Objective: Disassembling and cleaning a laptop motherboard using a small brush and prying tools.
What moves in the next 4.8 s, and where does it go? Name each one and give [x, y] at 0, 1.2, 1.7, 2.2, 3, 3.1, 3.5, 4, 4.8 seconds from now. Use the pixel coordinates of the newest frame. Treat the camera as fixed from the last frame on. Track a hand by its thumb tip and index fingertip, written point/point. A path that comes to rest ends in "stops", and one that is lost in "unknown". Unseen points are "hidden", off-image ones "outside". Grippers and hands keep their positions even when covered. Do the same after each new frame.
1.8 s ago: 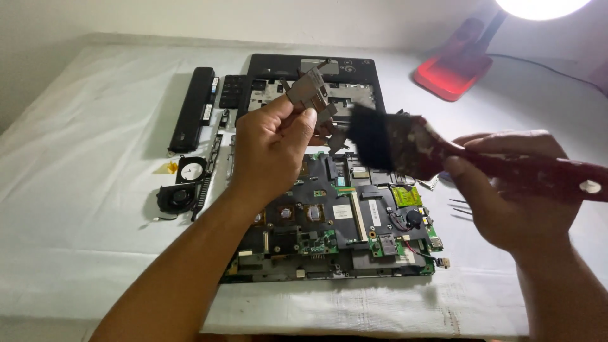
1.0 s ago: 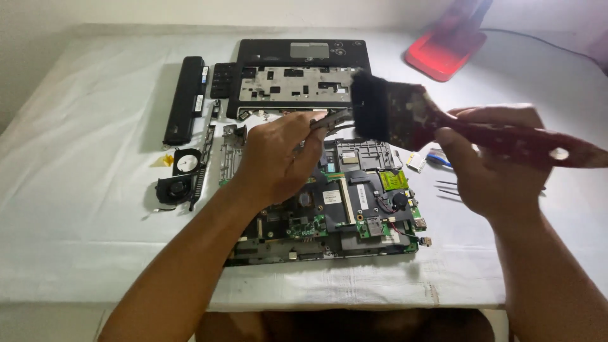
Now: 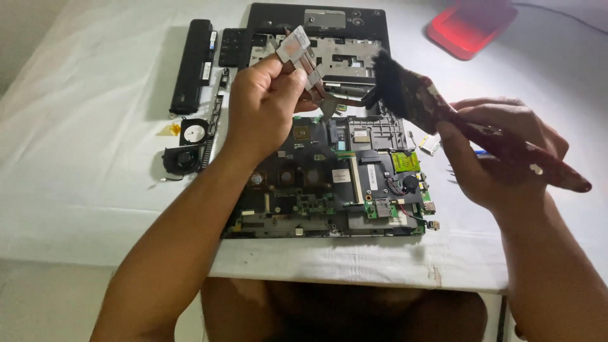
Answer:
red-handled paintbrush: [454, 122] [453, 129] [467, 110] [500, 92] [525, 65] [526, 73] [497, 84] [476, 64] [487, 40]
laptop heatsink with copper heat pipe: [321, 91] [321, 74] [321, 76] [323, 73] [311, 82] [315, 83] [325, 89] stops
left hand: [302, 75]/[315, 72] [297, 60]/[299, 50] [303, 65]/[308, 57] [304, 66]/[301, 53] [287, 56]/[296, 42] [296, 60]/[302, 45] [312, 75]/[311, 68] [311, 86]/[307, 80] [317, 90]/[315, 82]
right hand: [444, 126]/[464, 117] [457, 130]/[486, 115] [473, 114]/[509, 104] [487, 100]/[537, 96] [527, 58]/[547, 57] [533, 58]/[536, 70] [511, 68]/[514, 77] [477, 46]/[487, 34] [489, 23]/[510, 23]

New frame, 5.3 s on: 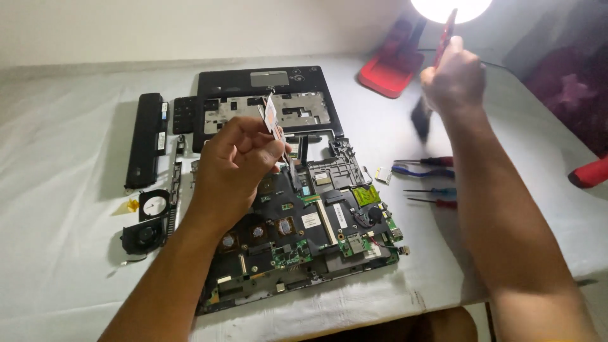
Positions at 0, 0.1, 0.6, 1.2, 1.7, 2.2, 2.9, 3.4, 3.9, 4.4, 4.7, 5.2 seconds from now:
red-handled paintbrush: [434, 76] [435, 70] [438, 83] [460, 105] [518, 100] [571, 198] [431, 105] [413, 119] [411, 125] [402, 122] stops
laptop heatsink with copper heat pipe: [284, 150] [287, 153] [285, 148] [294, 145] [294, 149] [295, 152] [296, 148] [297, 156] [297, 155] [292, 163] [285, 157] [296, 131]
left hand: [278, 148]/[276, 142] [284, 152]/[278, 143] [282, 152]/[276, 142] [292, 161]/[287, 145] [292, 164]/[287, 149] [292, 164]/[287, 151] [296, 164]/[290, 148] [296, 159]/[291, 144] [296, 162]/[292, 148] [280, 157]/[284, 140] [259, 136]/[266, 128] [242, 133]/[261, 133]
right hand: [436, 72]/[450, 58] [438, 61]/[450, 56] [434, 81]/[451, 77] [468, 87]/[473, 92] [515, 95]/[527, 98] [567, 185]/[582, 195] [442, 90]/[444, 96] [424, 106]/[427, 115] [426, 107]/[431, 113] [360, 153]/[351, 134] [327, 186]/[332, 172] [360, 149]/[364, 143]

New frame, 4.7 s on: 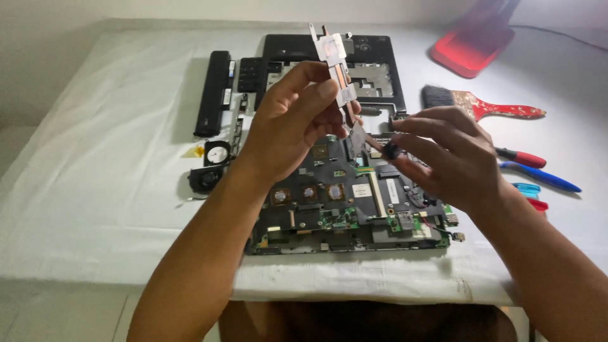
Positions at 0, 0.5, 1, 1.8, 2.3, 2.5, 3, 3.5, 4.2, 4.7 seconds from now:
laptop heatsink with copper heat pipe: [351, 119] [367, 93] [378, 109] [354, 128] [339, 150] [334, 161] [335, 149] [366, 170] [328, 173] [311, 138]
left hand: [333, 90]/[339, 85] [318, 85]/[332, 91] [268, 114]/[266, 109] [299, 167]/[298, 114] [293, 182]/[297, 138] [287, 189]/[295, 151] [295, 190]/[294, 148] [302, 155]/[308, 142] [318, 199]/[311, 176] [299, 168]/[299, 137]
right hand: [387, 156]/[395, 142] [430, 121]/[436, 116] [436, 129]/[437, 115] [410, 166]/[410, 151] [394, 186]/[395, 182] [387, 200]/[393, 199] [390, 187]/[392, 160] [405, 141]/[404, 128] [321, 133]/[302, 131] [321, 104]/[316, 67]

